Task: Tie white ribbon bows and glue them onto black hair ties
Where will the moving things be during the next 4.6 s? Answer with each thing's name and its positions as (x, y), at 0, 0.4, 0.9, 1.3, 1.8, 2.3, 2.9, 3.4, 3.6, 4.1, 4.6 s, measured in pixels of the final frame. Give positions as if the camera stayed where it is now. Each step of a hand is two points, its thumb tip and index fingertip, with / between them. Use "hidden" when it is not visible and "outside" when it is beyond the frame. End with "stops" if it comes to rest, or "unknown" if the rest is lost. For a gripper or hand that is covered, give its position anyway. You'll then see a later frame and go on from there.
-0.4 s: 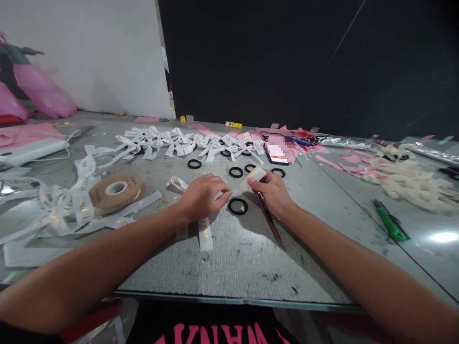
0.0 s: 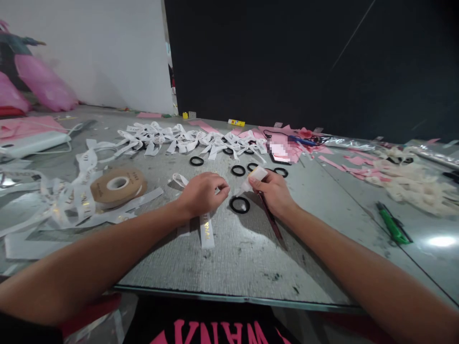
left hand: (228, 189)/(227, 193) (229, 191)/(228, 195) (229, 193)/(227, 198) (229, 194)/(227, 199) stops
right hand: (247, 178)/(253, 183) (246, 177)/(253, 181) (247, 176)/(254, 180) (248, 177)/(254, 180) (248, 177)/(254, 181) (248, 176)/(254, 180) (252, 173)/(257, 177) (262, 162)/(257, 164) (260, 168)/(256, 165) (256, 172)/(253, 171) (253, 172)/(253, 172)

